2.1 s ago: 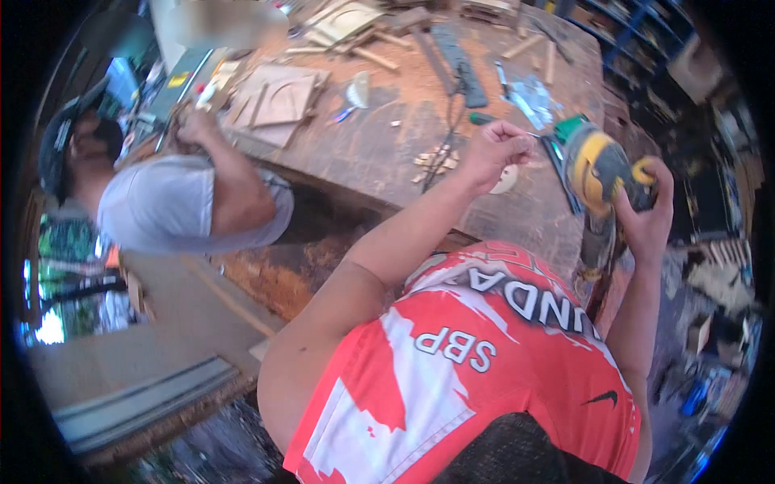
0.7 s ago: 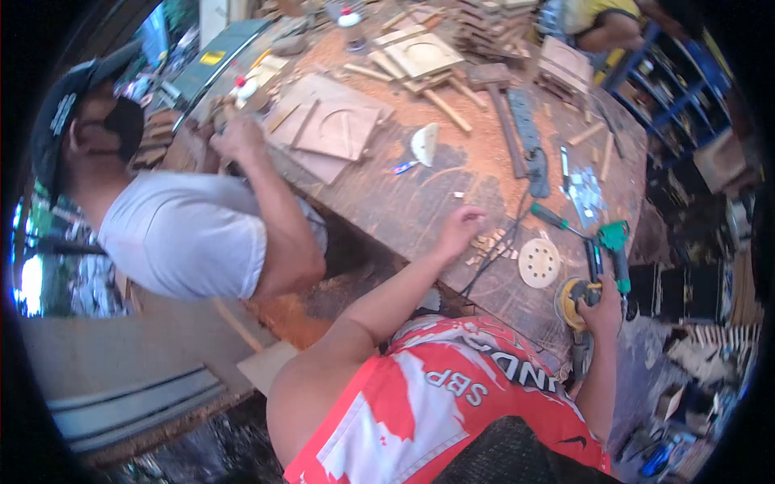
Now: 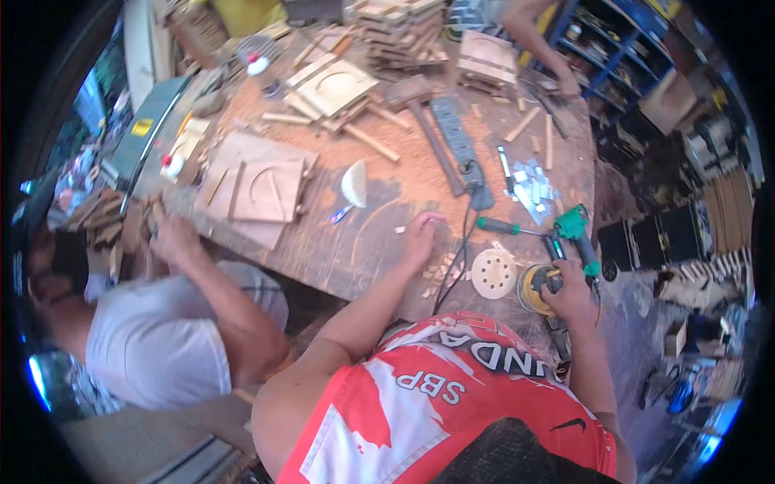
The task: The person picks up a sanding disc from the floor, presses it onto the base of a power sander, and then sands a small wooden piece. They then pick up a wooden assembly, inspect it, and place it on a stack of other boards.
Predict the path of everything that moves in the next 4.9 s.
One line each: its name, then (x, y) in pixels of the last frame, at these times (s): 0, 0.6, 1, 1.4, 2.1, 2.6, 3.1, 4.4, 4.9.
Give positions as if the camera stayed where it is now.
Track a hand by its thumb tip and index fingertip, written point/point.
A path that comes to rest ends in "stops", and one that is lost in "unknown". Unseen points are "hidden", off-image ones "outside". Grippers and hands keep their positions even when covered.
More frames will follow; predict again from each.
yellow and black power sander: (541, 288) (544, 280) (547, 294) (555, 304) (555, 313) (547, 305) (542, 283) (541, 274) (542, 281)
wooden assembly with round recess: (397, 10) (397, 10) (397, 10) (397, 10) (397, 10) (397, 10) (397, 10) outside outside
left hand: (435, 221)/(444, 217) (464, 186)/(471, 183) (432, 244)/(438, 232) (424, 322)/(424, 308) (429, 354)/(427, 342) (425, 254)/(426, 246) (393, 36)/(378, 23) outside (272, 28)/(285, 25)

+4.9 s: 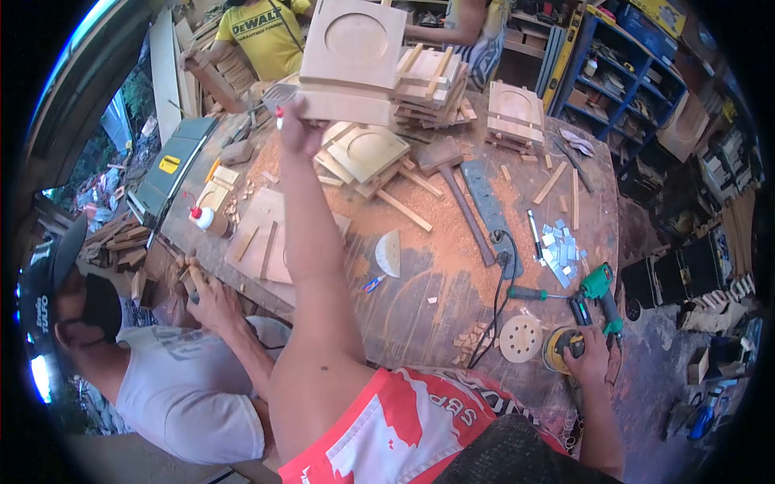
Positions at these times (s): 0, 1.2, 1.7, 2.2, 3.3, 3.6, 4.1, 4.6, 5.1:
yellow and black power sander: (566, 348) (566, 349) (586, 344) stops
wooden assembly with round recess: (351, 60) (452, 297) (455, 324) (576, 327) (543, 327) (533, 324) (548, 312) (586, 309) (591, 296)
dark power strip with black cord: (492, 218) (492, 218) (492, 218) (492, 218) (480, 194) (486, 210) stops
bunch of small wood scraps: (473, 341) (473, 341) (473, 341) (473, 341) (473, 341) (473, 341) (473, 341) (492, 340) (503, 339)
left hand: (301, 94)/(314, 89) (414, 361)/(427, 327) (415, 375)/(431, 345) (509, 357)/(508, 338) (476, 234)/(487, 217) (483, 301)/(484, 282) (438, 303)/(433, 293) (492, 340)/(492, 317) (532, 330)/(534, 313)
right hand: (570, 349)/(583, 327) (573, 351)/(583, 327) (546, 356)/(561, 330) (585, 362)/(589, 341) (557, 354)/(562, 337) (555, 350)/(552, 335) (557, 355)/(567, 329) (582, 363)/(603, 334) (590, 350)/(608, 323)

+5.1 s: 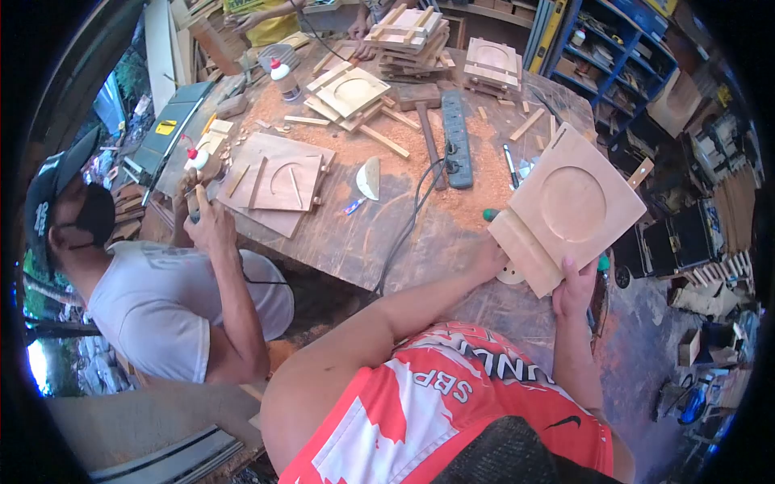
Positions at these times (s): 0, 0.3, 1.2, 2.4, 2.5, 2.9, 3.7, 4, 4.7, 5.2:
wooden assembly with round recess: (566, 208) (574, 204) (472, 59) (397, 17) stops
wooden assembly with round recess: (492, 59) (492, 59) (492, 59) (492, 59) (492, 59) (492, 59) (492, 59) (496, 62) (505, 43) (497, 63)
left hand: (508, 246)/(510, 230) (479, 251)/(488, 239) (429, 73)/(427, 68) (364, 63)/(349, 59) (362, 92)/(349, 86) (362, 102)/(353, 91) (457, 90)/(457, 76) (486, 83)/(489, 65) (493, 41)/(498, 33) (492, 81)/(495, 71)
right hand: (567, 254)/(585, 233) (573, 242)/(589, 223) (512, 103)/(517, 97) (489, 202)/(496, 193) (483, 213)/(491, 198) (483, 220)/(489, 204) (485, 230)/(492, 213) (500, 245)/(505, 235) (519, 262)/(520, 258) (516, 259)/(517, 256)

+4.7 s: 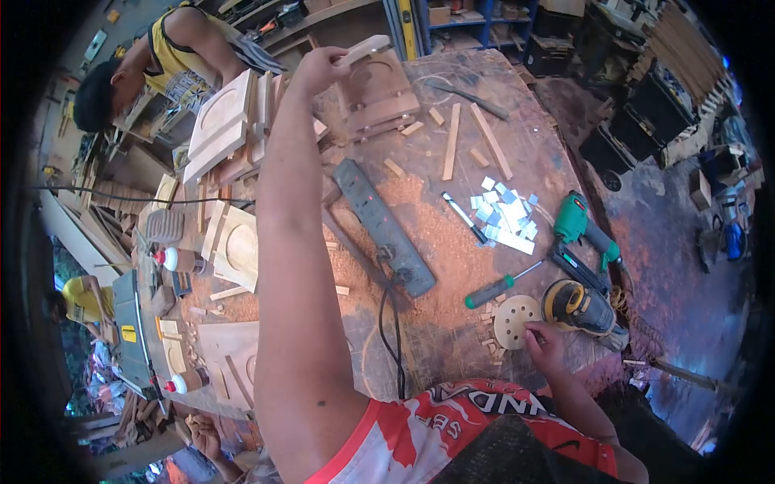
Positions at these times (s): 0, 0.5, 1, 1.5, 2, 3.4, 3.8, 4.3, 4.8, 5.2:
wooden assembly with round recess: (220, 123) (220, 123) (220, 123) (223, 120) (211, 119) (482, 284) (489, 311) (504, 326) (490, 340) (343, 263)
wooden assembly with round recess: (363, 51) (371, 85) stops
left hand: (348, 69)/(346, 51) (379, 125)/(374, 108) (247, 150)/(228, 139) (234, 165)/(208, 140) (197, 166)/(192, 150) (473, 400)/(458, 360) (471, 416)/(469, 375) (471, 419)/(476, 379) (469, 450)/(457, 397) (368, 398)/(347, 383)
right hand: (527, 332)/(526, 324) (523, 331)/(522, 325) (493, 343)/(491, 335) (497, 354)/(496, 345) (508, 355)/(507, 346) (539, 431)/(531, 416) (574, 401)/(573, 379) (552, 392)/(547, 363) (538, 385)/(526, 356) (512, 355)/(514, 326)

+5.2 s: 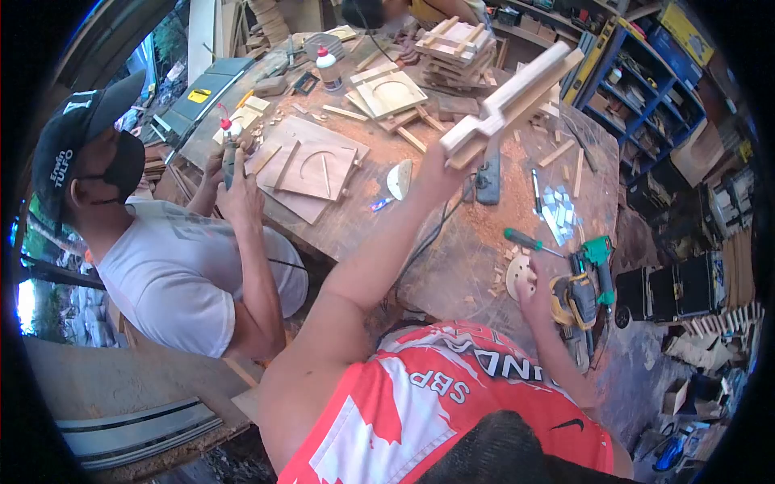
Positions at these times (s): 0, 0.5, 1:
wooden assembly with round recess: (509, 103) (462, 25) (457, 28)
left hand: (474, 155)/(476, 134) (457, 43)/(463, 34) (456, 38)/(459, 31)
right hand: (520, 279)/(536, 255) (509, 308)/(525, 285) (510, 309)/(523, 286)

